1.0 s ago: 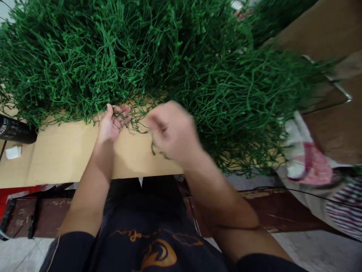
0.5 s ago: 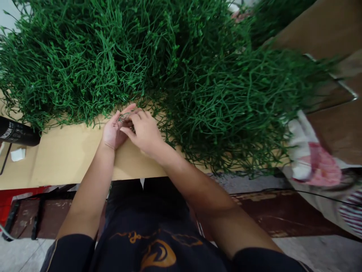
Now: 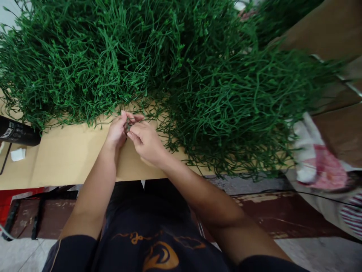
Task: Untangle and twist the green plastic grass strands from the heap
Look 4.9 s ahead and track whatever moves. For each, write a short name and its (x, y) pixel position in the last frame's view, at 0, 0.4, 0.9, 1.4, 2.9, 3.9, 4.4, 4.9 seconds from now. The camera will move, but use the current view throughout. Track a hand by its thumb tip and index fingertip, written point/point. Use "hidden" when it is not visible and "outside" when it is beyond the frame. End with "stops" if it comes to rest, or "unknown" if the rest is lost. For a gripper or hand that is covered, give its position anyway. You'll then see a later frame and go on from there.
tangled bunch of green plastic grass strands: hidden hidden (124, 133) (123, 135) (128, 133) (132, 131) (127, 134) (130, 134)
left hand: (119, 105)/(128, 118) (100, 107)/(108, 119) (90, 108)/(94, 125) (87, 109)/(95, 126) (132, 116)/(128, 118) (136, 116)/(130, 125) (133, 112)/(126, 122) (135, 113)/(128, 125)
right hand: (125, 138)/(127, 147) (220, 83)/(217, 79) (122, 134)/(123, 128) (120, 135)/(114, 118) (133, 114)/(135, 111) (159, 100)/(156, 116) (240, 51)/(225, 83) (141, 113)/(145, 104)

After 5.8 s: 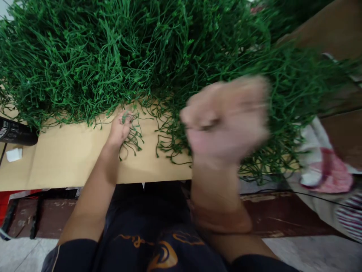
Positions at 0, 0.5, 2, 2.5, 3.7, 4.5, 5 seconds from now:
tangled bunch of green plastic grass strands: (131, 134) (130, 136) (130, 134) (128, 136) (123, 135) (123, 135) (122, 130)
left hand: (134, 114)/(133, 117) (134, 116)/(134, 123) (134, 113)/(134, 121) (135, 113)/(132, 122) (124, 108)/(123, 118) (118, 107)/(119, 115) (112, 110)/(111, 114)
right hand: (230, 85)/(215, 110) (309, 60)/(295, 41) (200, 81)/(215, 61) (134, 119)/(140, 126) (133, 122)/(130, 127) (125, 127)/(126, 128) (115, 157)/(114, 160)

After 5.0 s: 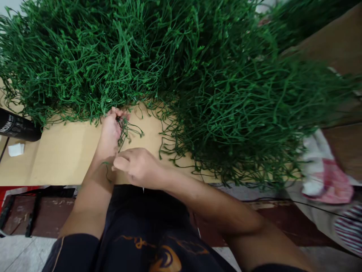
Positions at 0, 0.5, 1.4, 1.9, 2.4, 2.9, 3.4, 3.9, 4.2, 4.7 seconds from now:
tangled bunch of green plastic grass strands: (127, 130) (134, 135) (134, 134) (135, 135) (136, 136) (131, 135) (131, 138) (133, 135) (130, 136) (130, 133)
green plastic grass strand: hidden hidden (137, 123) (152, 123) hidden hidden hidden hidden hidden hidden
left hand: (118, 109)/(118, 113) (126, 109)/(128, 114) (121, 106)/(124, 114) (114, 106)/(118, 114) (119, 106)/(123, 113) (119, 105)/(123, 113) (119, 107)/(120, 114) (116, 105)/(119, 113) stops
right hand: (120, 156)/(118, 158) (204, 96)/(202, 93) (143, 123)/(138, 129) (175, 125)/(164, 139) unknown

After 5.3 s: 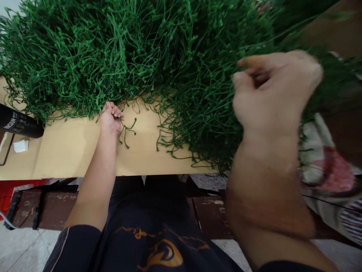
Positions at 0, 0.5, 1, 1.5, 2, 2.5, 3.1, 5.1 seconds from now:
small black thread snips: (118, 118) (118, 118) (119, 118) (119, 118) (118, 116) (119, 118) (132, 142) hidden
left hand: (108, 99)/(111, 107) (110, 97)/(113, 106) (110, 98)/(113, 106) (111, 98)/(114, 106) (111, 98)/(114, 105) (112, 96)/(114, 106) (143, 142)/(138, 146) unknown
right hand: (223, 81)/(220, 76) (131, 127)/(140, 124) (131, 143)/(130, 147) (186, 107)/(189, 99) (132, 131)/(132, 132) (151, 144)/(151, 151) (133, 116)/(131, 118) (156, 140)/(152, 136)

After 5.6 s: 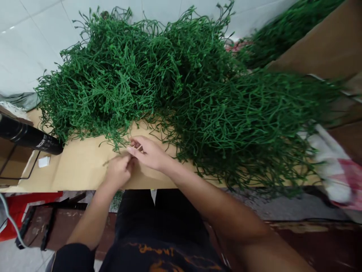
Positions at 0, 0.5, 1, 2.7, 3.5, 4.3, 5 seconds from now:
bunch of green plastic grass strands: (117, 142) (120, 147) (126, 144) (134, 142) (136, 141) (131, 136) (133, 141)
left hand: (131, 160)/(134, 160) (135, 169)/(136, 164) (113, 151)/(114, 147) (130, 143)/(133, 143) (131, 140)/(134, 141) (129, 138)/(132, 140) (133, 145)/(137, 140)
right hand: (127, 149)/(128, 142) (135, 151)/(129, 140) (143, 149)/(148, 157) unknown

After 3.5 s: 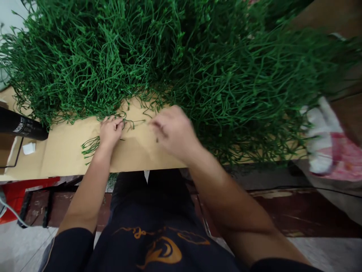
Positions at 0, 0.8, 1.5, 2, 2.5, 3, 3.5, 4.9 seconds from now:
bunch of green plastic grass strands: (127, 123) (122, 118) (123, 123) (128, 130) (128, 125) (131, 123) (127, 128) (125, 123)
left hand: (121, 122)/(125, 123) (120, 120)/(123, 122) (123, 128)/(128, 121) (124, 130)/(131, 125) (131, 129)/(134, 125) (129, 125)/(133, 122) (122, 130)/(132, 125) (126, 119)/(125, 118)
right hand: (151, 130)/(150, 133) (132, 151)/(133, 159) (130, 125)/(130, 124) (136, 139)/(141, 143) (141, 133)/(147, 139) (140, 121)/(141, 126) (135, 127)/(140, 132) (129, 125)/(130, 126)

